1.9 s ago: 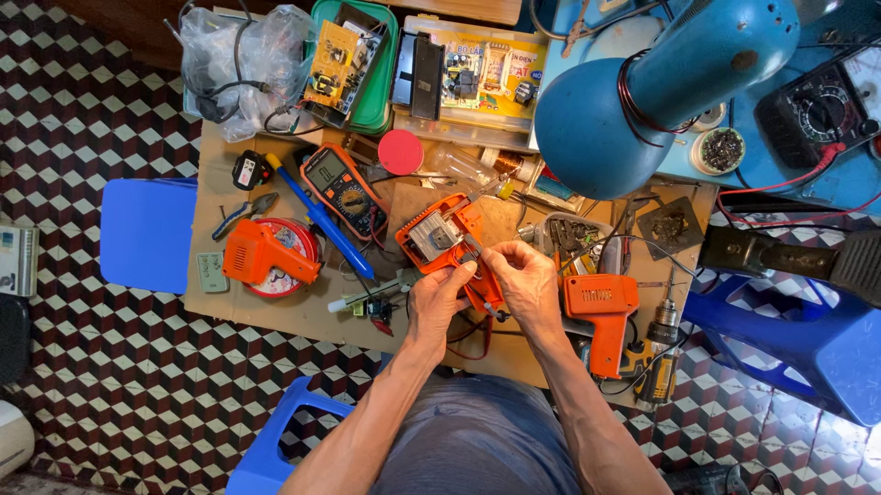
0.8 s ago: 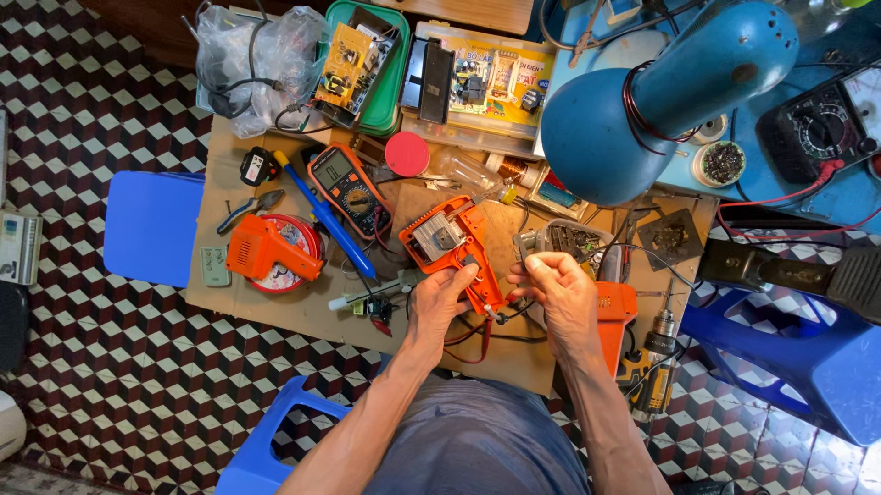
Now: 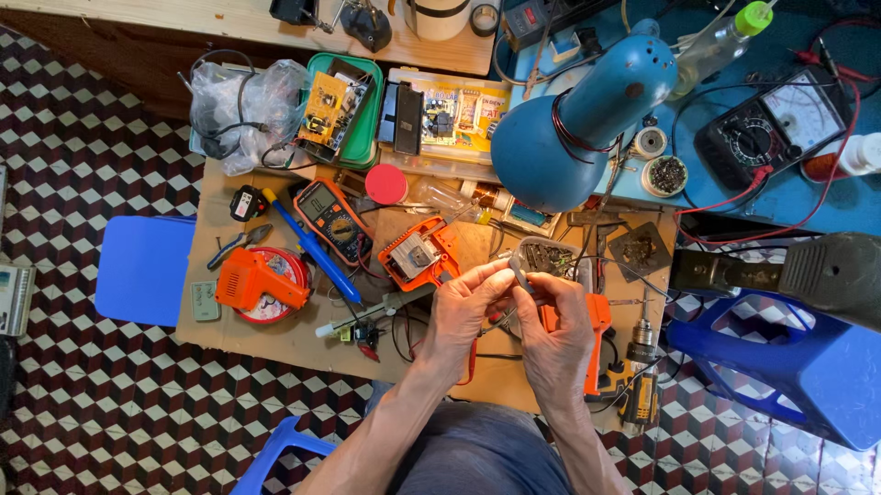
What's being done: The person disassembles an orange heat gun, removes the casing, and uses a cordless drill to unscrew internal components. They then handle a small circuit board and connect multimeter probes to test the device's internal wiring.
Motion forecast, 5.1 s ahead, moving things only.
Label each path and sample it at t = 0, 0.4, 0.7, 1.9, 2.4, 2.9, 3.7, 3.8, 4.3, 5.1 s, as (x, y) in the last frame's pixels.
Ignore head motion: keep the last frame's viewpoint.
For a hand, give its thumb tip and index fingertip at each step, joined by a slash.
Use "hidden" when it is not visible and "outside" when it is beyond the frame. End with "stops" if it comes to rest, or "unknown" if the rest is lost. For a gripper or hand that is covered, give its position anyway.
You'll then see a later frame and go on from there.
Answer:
small grey plastic trigger piece: (519, 272) (514, 274) (517, 292) (510, 309) (508, 316) (487, 310) (446, 267) (446, 266) (446, 266) (452, 270)
left hand: (502, 274)/(515, 264) (501, 275)/(512, 266) (501, 289)/(510, 282) (493, 309)/(502, 299) (496, 313)/(507, 302) (478, 312)/(492, 296) (441, 296)/(442, 288) (442, 292)/(448, 287) (442, 288)/(451, 288) (441, 285)/(451, 290)
right hand: (517, 296)/(529, 280) (515, 295)/(523, 282) (532, 303)/(524, 292) (520, 319)/(514, 307) (525, 322)/(511, 310) (502, 323)/(493, 309) (457, 277)/(461, 271) (455, 277)/(461, 269) (456, 275)/(462, 270) (452, 306)/(466, 273)

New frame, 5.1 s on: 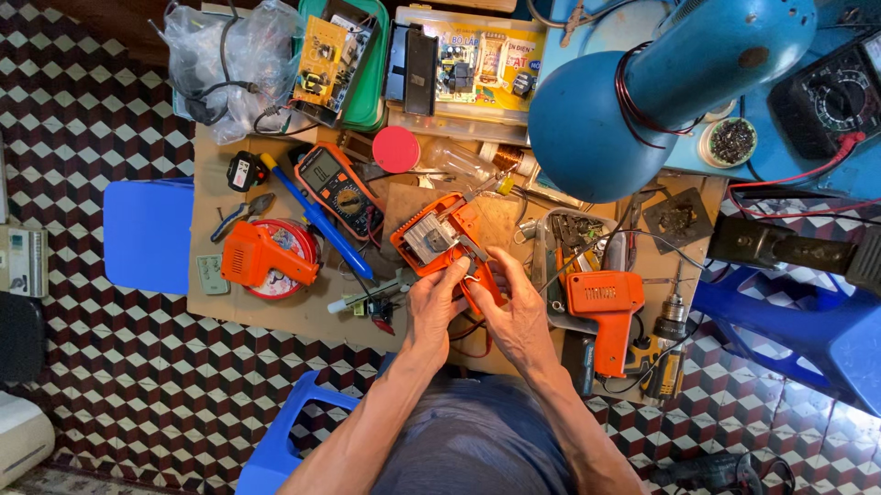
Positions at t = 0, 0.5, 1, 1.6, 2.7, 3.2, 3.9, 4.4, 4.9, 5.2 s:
small grey plastic trigger piece: (472, 247) (473, 249) (473, 247) (470, 245) (470, 242) (469, 241) (477, 239) (471, 240) (478, 238) (521, 254)
left hand: (460, 264)/(471, 266) (460, 264)/(471, 269) (461, 264)/(471, 266) (461, 265)/(470, 263) (460, 255)/(461, 254) (457, 255)/(463, 253) (456, 255)/(465, 254) (457, 257)/(464, 256) (450, 254)/(464, 253) (428, 301)/(441, 295)
right hand: (472, 290)/(489, 250) (464, 293)/(488, 250) (471, 285)/(492, 248) (479, 257)/(485, 248) (480, 256)/(485, 247) (479, 258)/(484, 247) (486, 254)/(492, 246) (479, 256)/(486, 248) (487, 255)/(492, 245) (539, 264)/(527, 256)

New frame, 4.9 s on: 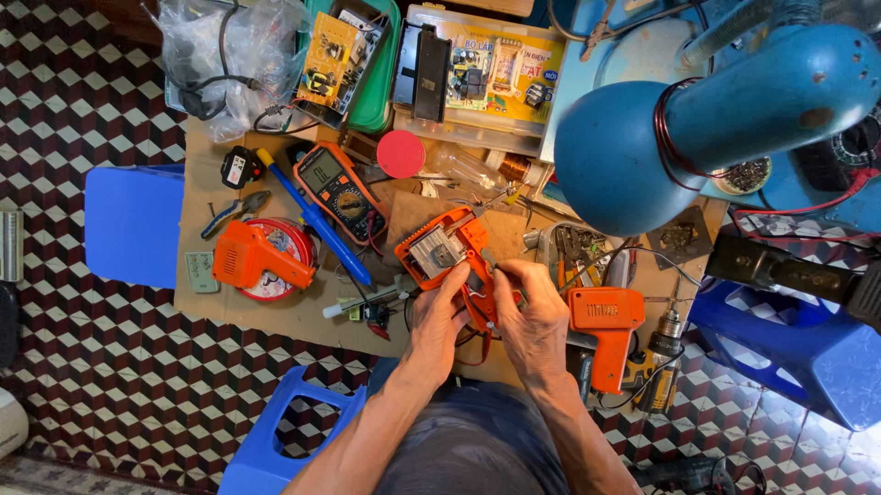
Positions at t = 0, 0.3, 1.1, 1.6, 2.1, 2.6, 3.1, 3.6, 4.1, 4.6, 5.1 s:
open orange soldering gun body: (446, 256) (463, 261) stops
small grey plastic trigger piece: (489, 260) (533, 280) (545, 333) (541, 344) (533, 363) (499, 362) (470, 371) (449, 366) (435, 372) (458, 374) (511, 380)
left hand: (457, 273)/(470, 270) (435, 326)/(446, 316) (534, 330)/(540, 310) (530, 338)/(534, 319) (523, 342)/(530, 335) (485, 347)/(490, 328) (461, 357)/(468, 330) (444, 350)/(456, 334) (433, 356)/(445, 341) (460, 355)/(464, 345) (518, 369)/(514, 345)
right hand: (497, 278)/(502, 268) (551, 291)/(538, 281) (561, 336)/(544, 325) (557, 349)/(537, 335) (550, 365)/(532, 350) (561, 374)/(542, 363) (572, 387)/(556, 376) (565, 419)/(554, 404) (526, 413)/(519, 397) (642, 405)/(634, 391) (700, 408)/(686, 397)

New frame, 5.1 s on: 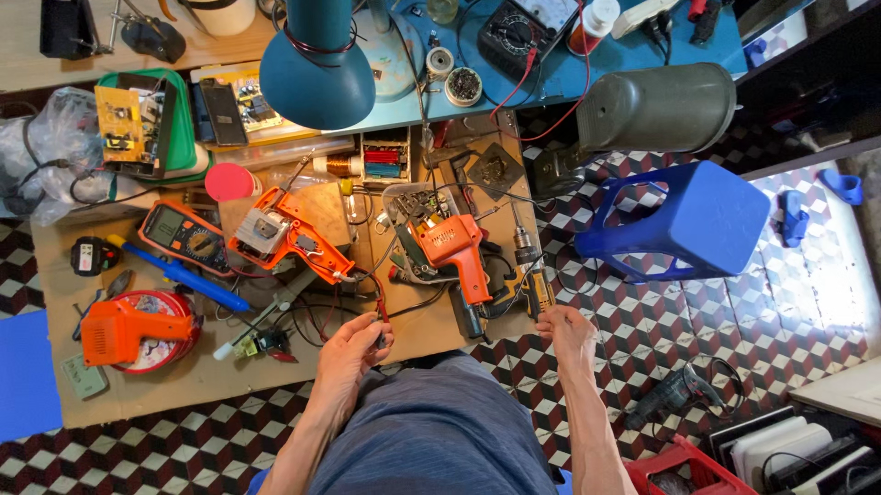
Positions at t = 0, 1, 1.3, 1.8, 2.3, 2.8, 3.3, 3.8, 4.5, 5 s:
small grey plastic trigger piece: (379, 340) (381, 340) (373, 337) (396, 340) (398, 332) (400, 325) (403, 317) (403, 317) hidden hidden
flat dark green case of small bits: hidden hidden hidden (411, 254) (448, 305) (409, 320) (354, 351) (368, 330) (366, 351) (368, 340)
left hand: (377, 325)/(379, 316) (374, 331)/(377, 325) (366, 324)/(370, 318) (395, 327)/(396, 325) (409, 315)/(409, 312) (393, 318)/(412, 310) (338, 347)/(353, 336) (352, 325)/(367, 317) (378, 356)/(365, 334) (366, 363)/(358, 333)
right hand: (557, 309)/(549, 308) (410, 239)/(400, 225) (405, 250)/(408, 235) (424, 246)/(428, 236) (478, 290)/(476, 283) (428, 326)/(428, 322) (404, 358)/(406, 351) (419, 325)/(419, 317) (396, 330)/(384, 325) (384, 315)/(370, 316)

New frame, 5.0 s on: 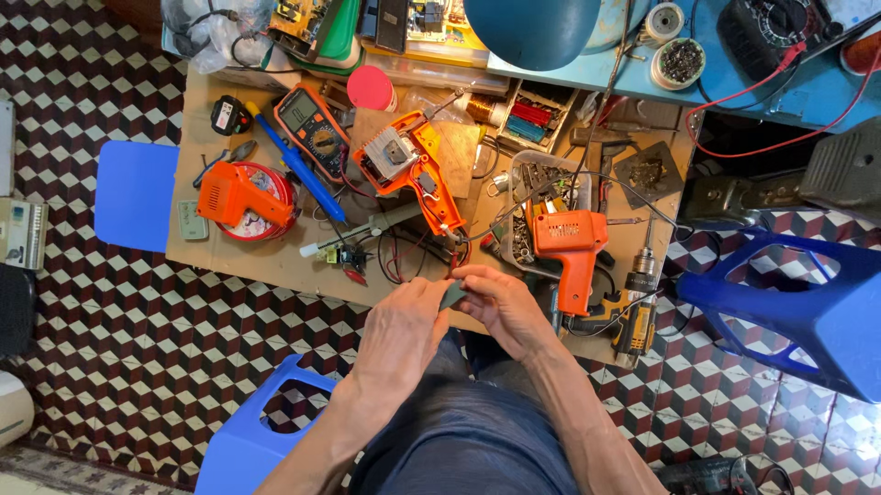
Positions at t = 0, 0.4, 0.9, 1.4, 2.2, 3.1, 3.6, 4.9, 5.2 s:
flat dark green case of small bits: (452, 294) (447, 289) (450, 292) (455, 297) (474, 295) (457, 320) (456, 326) stops
left hand: (443, 316)/(448, 284) (440, 304)/(437, 279) (445, 304)/(442, 280) (455, 310)/(443, 291) (477, 296)/(477, 286) (468, 301)/(474, 291) (468, 303)/(477, 299) (459, 309)/(465, 293) (458, 305)/(463, 292)
right hand: (474, 276)/(458, 270) (490, 270)/(474, 266) (491, 271)/(479, 274) (493, 271)/(486, 273) (497, 270)/(491, 267) (486, 278)/(470, 279) (484, 280)/(468, 285) stops

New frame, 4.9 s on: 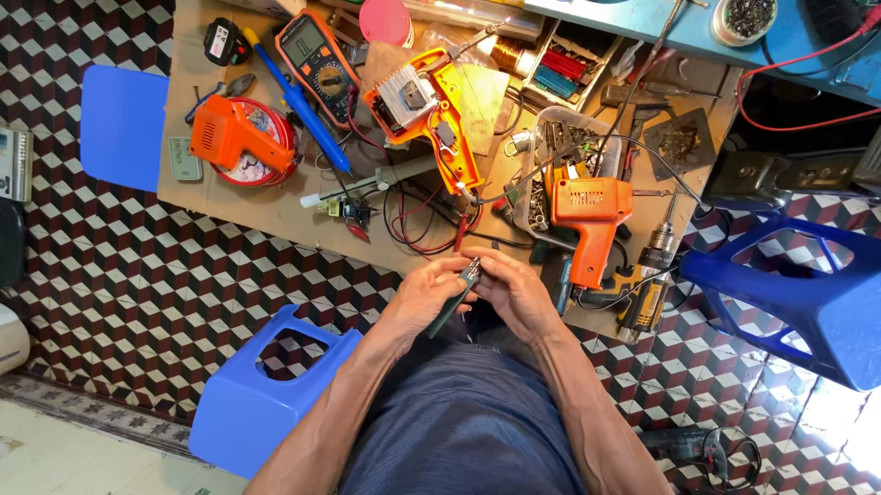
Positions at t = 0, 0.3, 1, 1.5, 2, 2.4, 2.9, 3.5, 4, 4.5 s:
flat dark green case of small bits: (452, 301) (451, 299) (453, 300) (455, 296) (455, 291) (456, 304) (457, 299) (469, 273) (473, 280) (463, 293)
left hand: (461, 280)/(467, 264) (459, 276)/(465, 263) (460, 278)/(450, 254) (467, 272)/(463, 256) (460, 284)/(466, 264) (471, 282)/(481, 281) (470, 278)/(472, 270) (467, 277)/(467, 260) (482, 264)/(484, 251) (477, 271)/(480, 260)
right hand: (488, 261)/(467, 252) (487, 259)/(467, 253) (486, 265)/(466, 258) (486, 266)/(468, 252) (487, 261)/(473, 249) (489, 257)/(479, 242) (480, 268)/(477, 263) (481, 265)/(479, 263) (499, 254)/(496, 249) (480, 263)/(480, 249)

